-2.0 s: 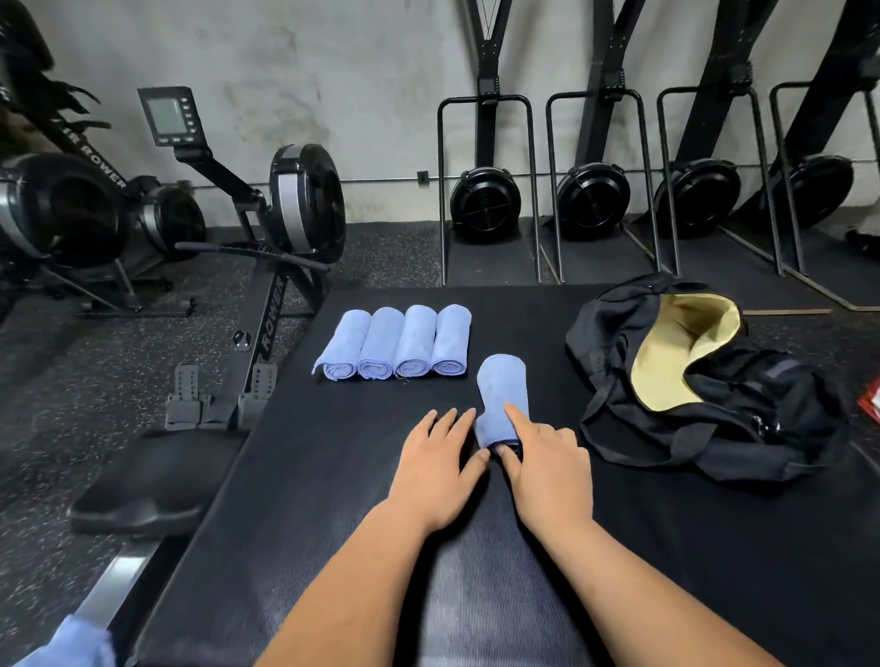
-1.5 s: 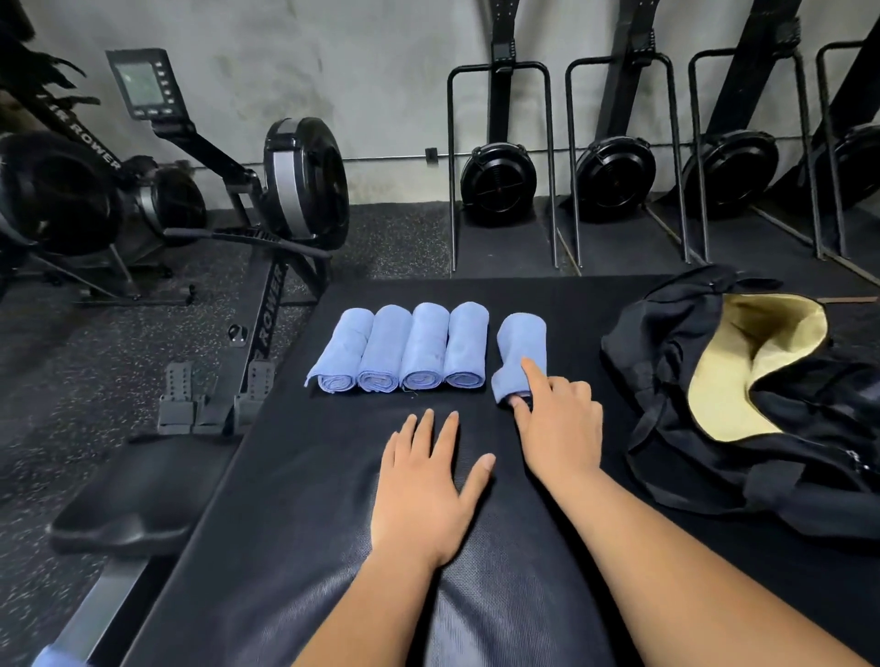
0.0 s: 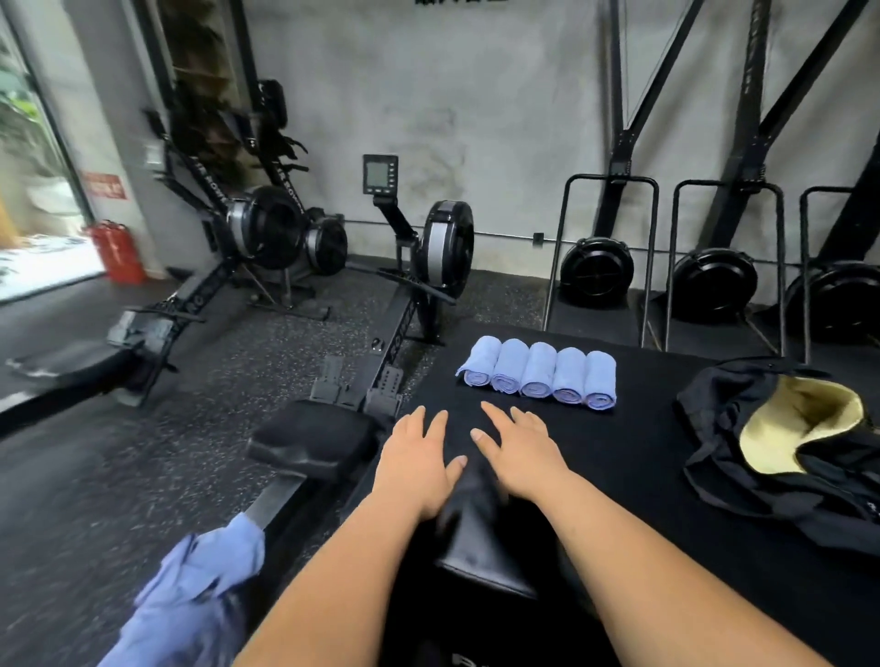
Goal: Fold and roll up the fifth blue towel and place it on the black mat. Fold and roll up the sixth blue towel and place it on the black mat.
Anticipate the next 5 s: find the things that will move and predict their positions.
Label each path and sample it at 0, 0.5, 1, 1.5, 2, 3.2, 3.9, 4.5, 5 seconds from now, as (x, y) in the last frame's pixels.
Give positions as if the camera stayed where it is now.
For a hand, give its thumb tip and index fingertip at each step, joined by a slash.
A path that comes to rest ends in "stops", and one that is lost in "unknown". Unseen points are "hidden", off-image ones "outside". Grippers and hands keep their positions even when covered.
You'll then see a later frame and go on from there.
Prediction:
blue microfiber towel: (206, 567) (206, 567) (206, 567) (206, 567) (206, 567) (155, 582) (114, 561) (336, 438) (510, 398)
left hand: (463, 451)/(437, 404) (296, 558)/(263, 507) outside/(154, 633) outside/(136, 663) (153, 641)/(138, 610) (60, 617)/(76, 591) outside (264, 417)/(296, 392) (503, 313)/(518, 278)
right hand: (475, 431)/(487, 401) (316, 510)/(328, 466) (204, 615)/(218, 566) (182, 639)/(191, 602) (178, 620)/(184, 588) (188, 569)/(183, 543) (179, 456)/(148, 428) (426, 362)/(393, 331) (627, 296)/(613, 245)

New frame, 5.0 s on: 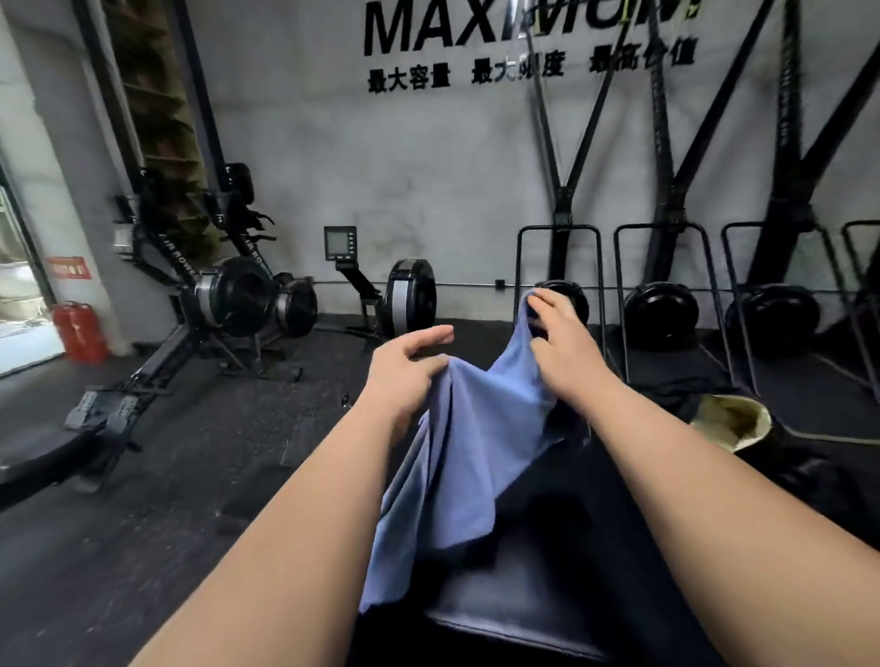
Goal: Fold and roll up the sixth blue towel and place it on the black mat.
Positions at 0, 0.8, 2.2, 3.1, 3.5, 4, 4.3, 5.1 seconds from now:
blue microfiber towel: (465, 440) (486, 505) (518, 531) (554, 524) (558, 536) (557, 523) stops
left hand: (441, 365)/(451, 335) (491, 511)/(472, 493) (499, 548)/(494, 549) (481, 525)/(478, 525) (537, 606)/(539, 566) (498, 540)/(487, 524) (503, 558)/(522, 539) (495, 528)/(501, 524)
right hand: (545, 342)/(530, 301) (548, 524)/(563, 490) (548, 546)/(557, 552) (638, 533)/(643, 534) (575, 596)/(579, 578) (604, 549)/(604, 541) (570, 600)/(571, 551) (553, 587)/(565, 564)

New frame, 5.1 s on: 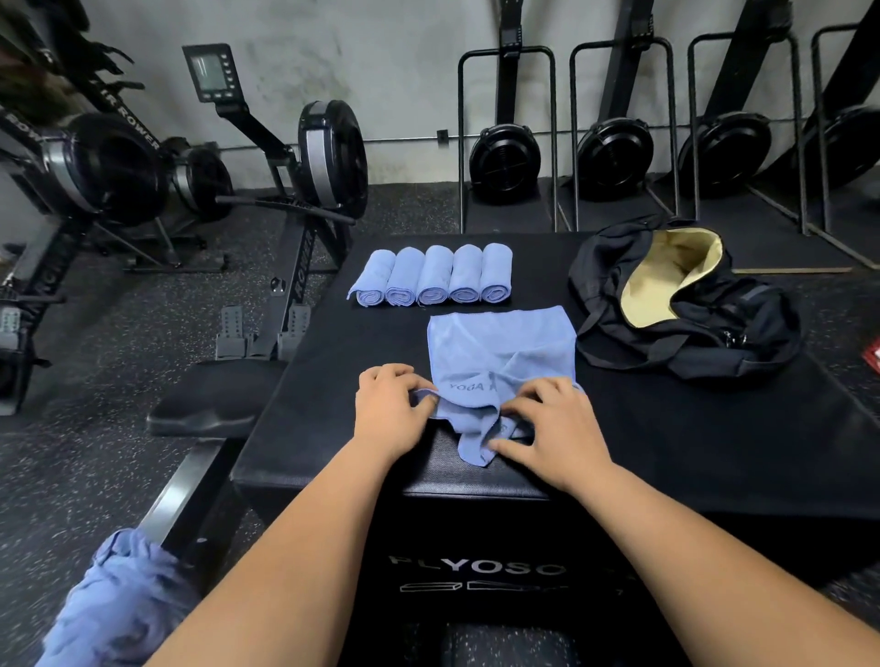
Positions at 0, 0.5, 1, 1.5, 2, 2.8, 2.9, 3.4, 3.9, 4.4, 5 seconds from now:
blue microfiber towel: (498, 374) (502, 375) (508, 366) (498, 371) (493, 421) (500, 436) (501, 435) (501, 426) (502, 436) stops
left hand: (430, 396)/(437, 390) (437, 365)/(427, 379) (447, 318)/(436, 334) (465, 392)/(450, 371) (450, 449)/(438, 417) (411, 394)/(415, 394) (412, 375)/(414, 378) (409, 346)/(409, 352) (421, 367)/(423, 367) (429, 366)/(425, 352) (430, 366)/(426, 352)
right hand: (491, 443)/(504, 419) (568, 353)/(569, 363) (584, 300)/(579, 310) (522, 395)/(547, 386) (526, 454)/(557, 450) (586, 384)/(576, 376) (589, 362)/(585, 361) (571, 330)/(571, 332) (556, 351)/(561, 349) (575, 349)/(572, 333) (577, 360)/(564, 347)

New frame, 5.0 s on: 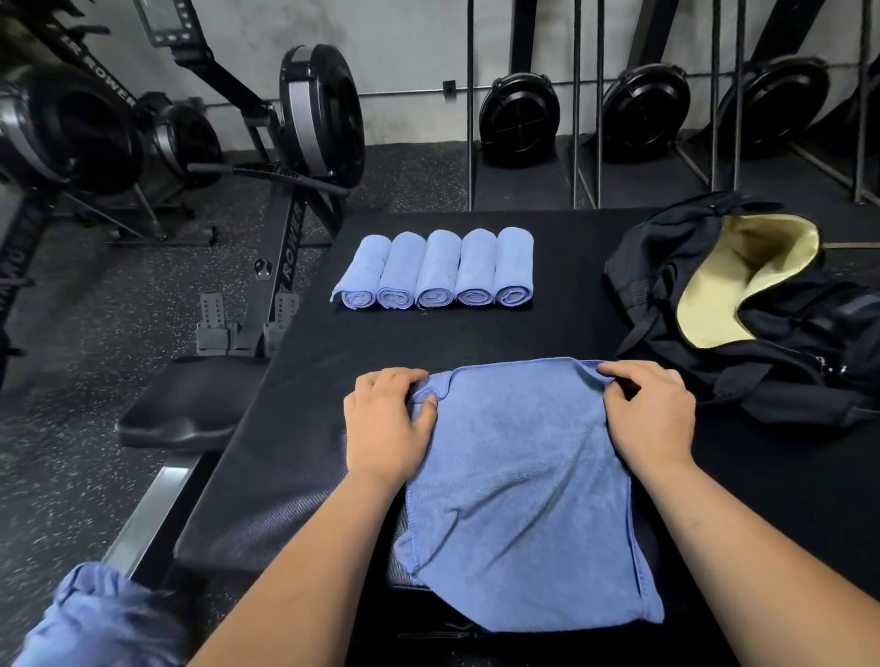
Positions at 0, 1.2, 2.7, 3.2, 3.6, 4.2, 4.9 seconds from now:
blue microfiber towel: (523, 492) (522, 474) (437, 504) (438, 484) (436, 478) (442, 457) (473, 400)
left hand: (430, 397)/(425, 377) (404, 362)/(410, 361) (313, 454)/(317, 460) (311, 472)/(320, 477) (312, 473)/(318, 477) (292, 390)/(296, 388) (291, 251)/(293, 246)
right hand: (619, 390)/(601, 372) (637, 346)/(634, 336) (504, 567)/(487, 547) (437, 572)/(455, 572) (523, 514)/(510, 507) (598, 390)/(583, 376) (665, 319)/(674, 272)

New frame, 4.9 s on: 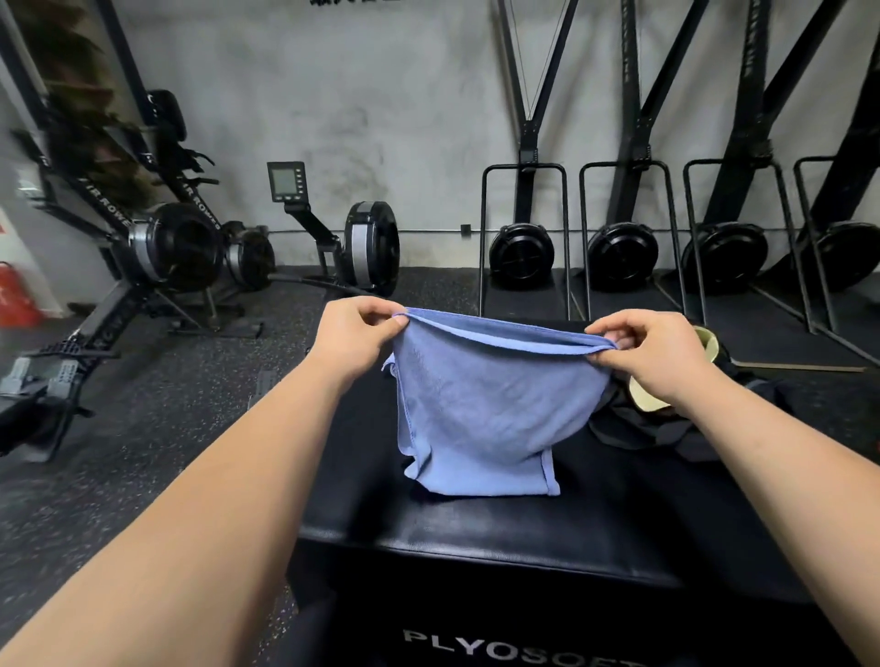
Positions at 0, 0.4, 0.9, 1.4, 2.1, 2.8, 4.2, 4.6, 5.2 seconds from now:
blue microfiber towel: (491, 402) (507, 390) (511, 359) (528, 370) (515, 508) (504, 471) (511, 480) stops
left hand: (402, 319)/(403, 316) (400, 296)/(403, 286) (407, 282)/(403, 285) (400, 276)/(403, 283) (417, 421)/(421, 425) (477, 468)/(462, 436) (452, 562)/(435, 519) (443, 566)/(421, 553) (437, 543)/(428, 509)
right hand: (591, 362)/(589, 336) (619, 308)/(615, 303) (638, 276)/(643, 279) (674, 270)/(671, 274) (593, 410)/(595, 416) (534, 468)/(536, 444) (600, 539)/(605, 537) (603, 536)/(605, 532) (602, 529)/(603, 519)

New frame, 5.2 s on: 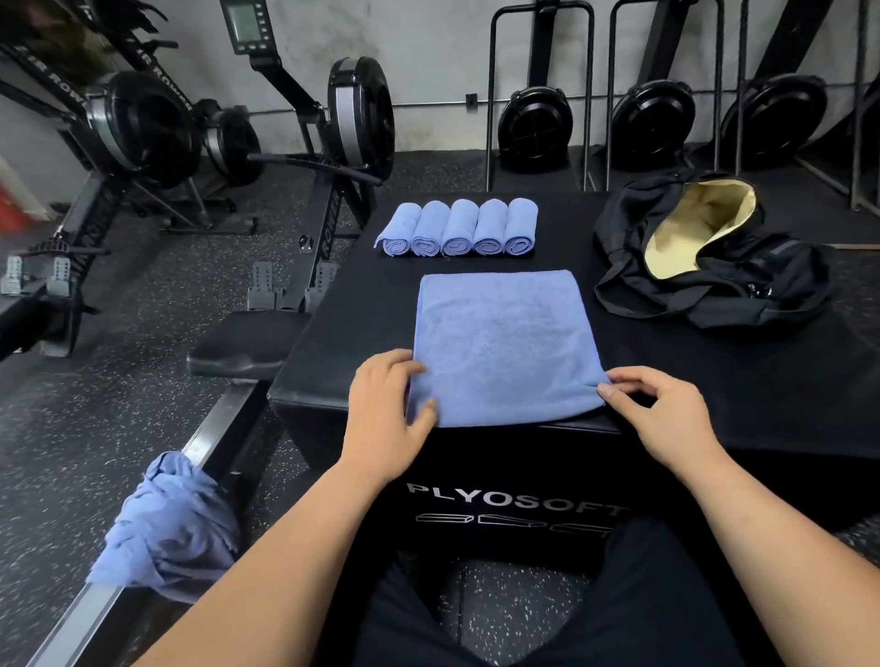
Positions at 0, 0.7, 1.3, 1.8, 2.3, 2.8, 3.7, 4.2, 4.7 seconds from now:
left hand: (432, 404)/(423, 374) (423, 427)/(419, 410) (416, 404)/(420, 399) (414, 390)/(417, 388) (408, 362)/(411, 368) (418, 384)/(426, 381) (436, 333)/(436, 306) (440, 333)/(431, 303) (494, 336)/(473, 304)
right hand: (603, 389)/(604, 379) (618, 419)/(602, 407) (613, 412)/(612, 403) (628, 399)/(619, 386) (626, 358)/(622, 361) (610, 394)/(599, 388) (606, 330)/(596, 310) (599, 321)/(596, 305) (527, 332)/(536, 303)

